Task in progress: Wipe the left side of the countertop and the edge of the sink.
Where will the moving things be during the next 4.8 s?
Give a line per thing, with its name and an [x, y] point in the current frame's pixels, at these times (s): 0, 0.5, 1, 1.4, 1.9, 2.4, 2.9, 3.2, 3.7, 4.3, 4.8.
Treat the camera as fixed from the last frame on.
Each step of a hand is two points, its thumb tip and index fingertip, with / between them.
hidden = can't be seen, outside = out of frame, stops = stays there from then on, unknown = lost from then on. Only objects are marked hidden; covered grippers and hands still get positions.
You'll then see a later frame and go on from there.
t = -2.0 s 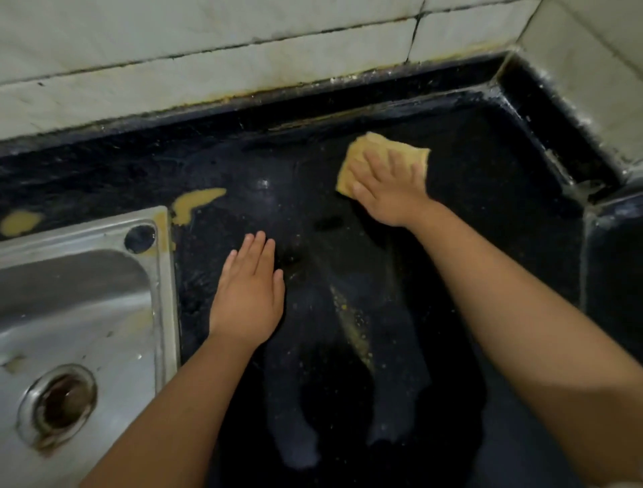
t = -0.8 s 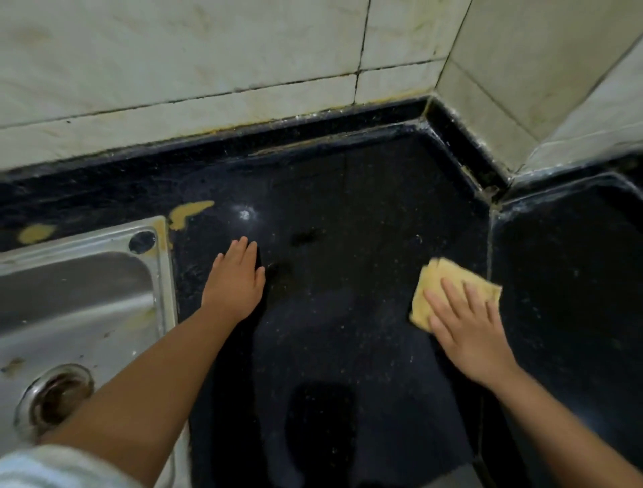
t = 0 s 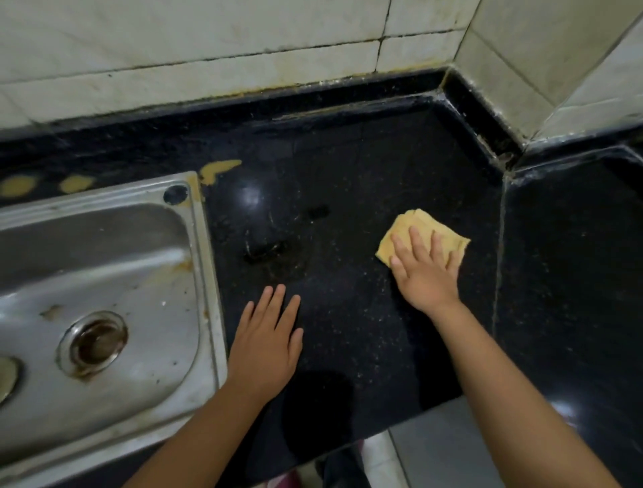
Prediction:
folded yellow cloth: [422, 244] [392, 236] [312, 335] [266, 203] [334, 163] [215, 167] [209, 177] [219, 166] [269, 178] [343, 128] [292, 325]
left hand: [298, 314]/[286, 317] [245, 309]/[238, 296] [229, 323]/[226, 319] [228, 329]/[225, 329] [216, 249]/[195, 216] [212, 248]/[194, 217] [213, 244]/[209, 261] [207, 250]/[188, 224] [206, 253]/[196, 219] [218, 244]/[206, 260] [229, 251]/[214, 223]
right hand: [392, 252]/[393, 230] [364, 244]/[365, 221] [299, 367]/[291, 347] [250, 222]/[241, 201] [310, 170]/[315, 153] [206, 182]/[191, 163] [206, 192]/[186, 174] [208, 182]/[194, 164] [252, 194]/[246, 176] [323, 134]/[326, 120] [291, 351]/[276, 336]

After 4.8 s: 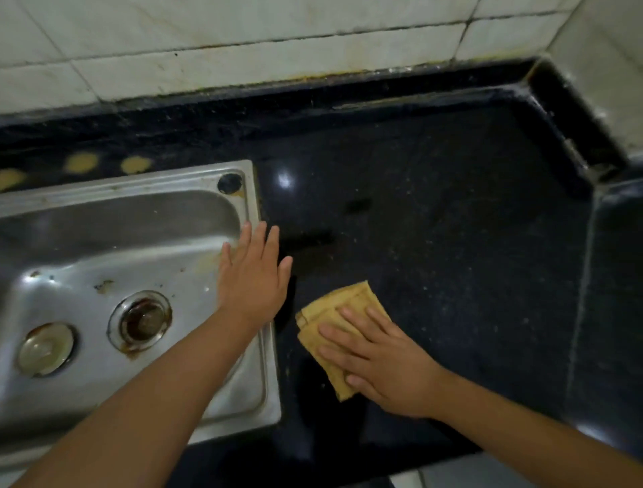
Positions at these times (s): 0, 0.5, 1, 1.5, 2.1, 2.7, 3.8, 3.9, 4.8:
folded yellow cloth: [344, 336] [364, 349] [336, 462] [314, 459] [313, 452] outside outside outside outside
left hand: [284, 250]/[269, 219] [406, 327]/[379, 280] [389, 449]/[348, 364] [370, 469]/[329, 393] [377, 459]/[336, 387] outside/[206, 438] outside outside outside
right hand: [343, 365]/[325, 344] [466, 349]/[462, 296] [472, 355]/[459, 306] [402, 398]/[396, 363] [402, 397]/[396, 361] [312, 466]/[318, 416] outside/[78, 462] outside/[60, 446] outside

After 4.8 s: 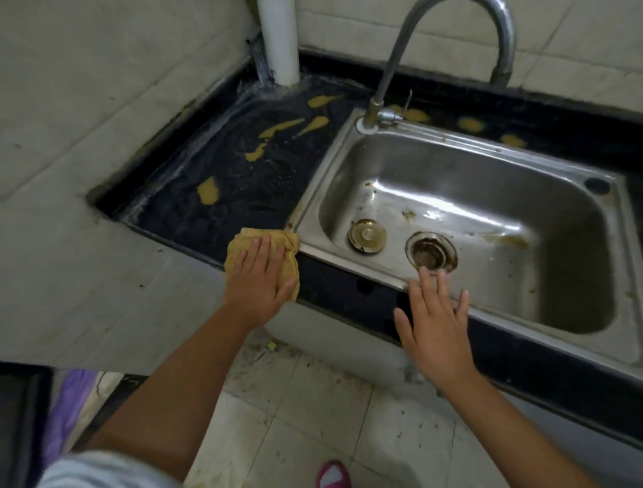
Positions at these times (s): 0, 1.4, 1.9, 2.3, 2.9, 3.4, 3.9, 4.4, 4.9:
folded yellow cloth: [262, 264] [248, 208] [238, 221] [240, 229] [253, 215] [203, 200] [230, 197] [207, 181] [215, 226]
left hand: [301, 276]/[279, 240] [279, 217]/[276, 194] [263, 237]/[267, 205] [265, 245]/[271, 212] [280, 233]/[285, 203] [228, 212]/[229, 184] [251, 211]/[258, 183] [225, 194]/[227, 167] [237, 243]/[255, 215]
right hand: [393, 297]/[409, 287] [290, 238]/[300, 231] [296, 233]/[317, 238] [300, 239]/[314, 250] [301, 238]/[315, 251] [298, 238]/[318, 249] [299, 239]/[316, 247] [298, 237]/[316, 252] [295, 240]/[315, 242]

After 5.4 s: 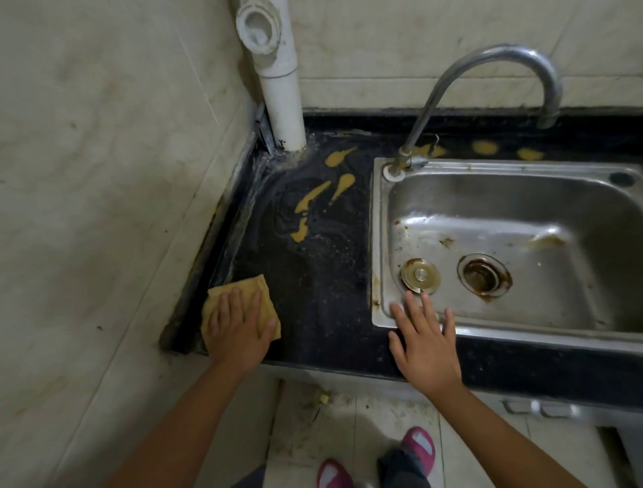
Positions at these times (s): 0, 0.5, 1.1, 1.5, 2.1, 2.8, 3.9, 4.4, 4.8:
folded yellow cloth: [241, 313] [299, 315] [326, 243] [323, 241] [295, 208] [325, 218] [314, 212] [329, 154] [331, 194]
left hand: [276, 317]/[254, 284] [338, 319]/[321, 292] [319, 278]/[302, 267] [283, 292]/[259, 279] [288, 292]/[258, 281] [285, 293]/[257, 282] [283, 256]/[270, 256] [293, 247]/[271, 233] [294, 253]/[279, 251]
right hand: [395, 318]/[399, 312] [393, 318]/[397, 308] [380, 258]/[373, 253] [307, 262]/[293, 249] [283, 224]/[268, 210] [317, 235]/[299, 224] [305, 228]/[288, 216] [308, 160]/[310, 147] [317, 202]/[307, 191]

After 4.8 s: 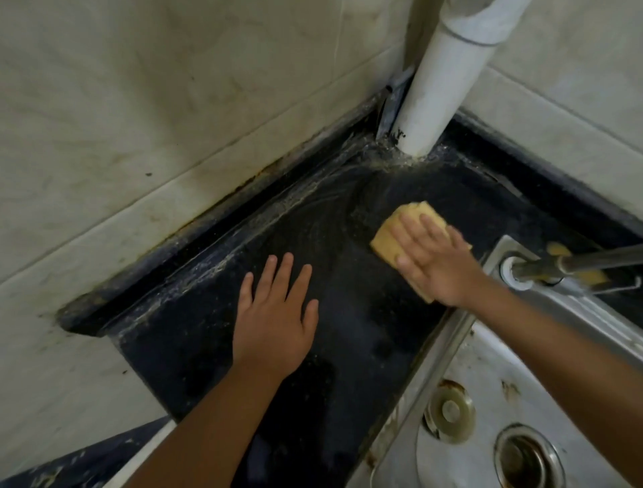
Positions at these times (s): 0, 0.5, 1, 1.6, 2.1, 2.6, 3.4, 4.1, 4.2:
folded yellow cloth: [418, 248] [393, 272] [348, 312] [309, 359] [304, 355] [320, 285] [336, 358] outside outside
left hand: [316, 299]/[303, 272] [311, 301]/[298, 279] [265, 301]/[258, 258] [209, 374]/[195, 346] [208, 377]/[196, 330] [207, 379]/[197, 331] [239, 371]/[229, 321] outside/[610, 444] outside
right hand: [394, 254]/[389, 220] [383, 298]/[362, 249] [334, 333]/[322, 311] [285, 395]/[273, 360] [275, 393]/[262, 362] [284, 308]/[289, 274] [306, 381]/[298, 363] outside outside

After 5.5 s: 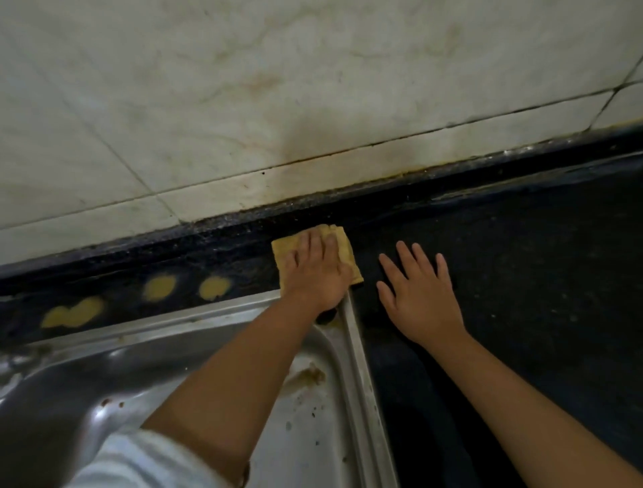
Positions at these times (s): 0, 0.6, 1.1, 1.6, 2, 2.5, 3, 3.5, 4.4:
folded yellow cloth: [315, 260] [220, 274] [262, 270] [297, 268] [137, 300] [123, 297] [78, 305] [70, 306] [68, 305]
left hand: [342, 259]/[329, 228] [238, 275]/[235, 246] [281, 269]/[274, 239] [313, 265]/[308, 237] [154, 293]/[139, 272] [134, 301]/[127, 274] [84, 308]/[74, 294] [94, 288]/[67, 284] [96, 285]/[64, 288]
right hand: [383, 283]/[379, 249] [378, 277]/[383, 251] [380, 277]/[383, 248] [390, 282]/[396, 256] [294, 287]/[298, 257] [242, 304]/[282, 256] [256, 300]/[296, 268] [254, 298]/[293, 262] [255, 297]/[286, 255]

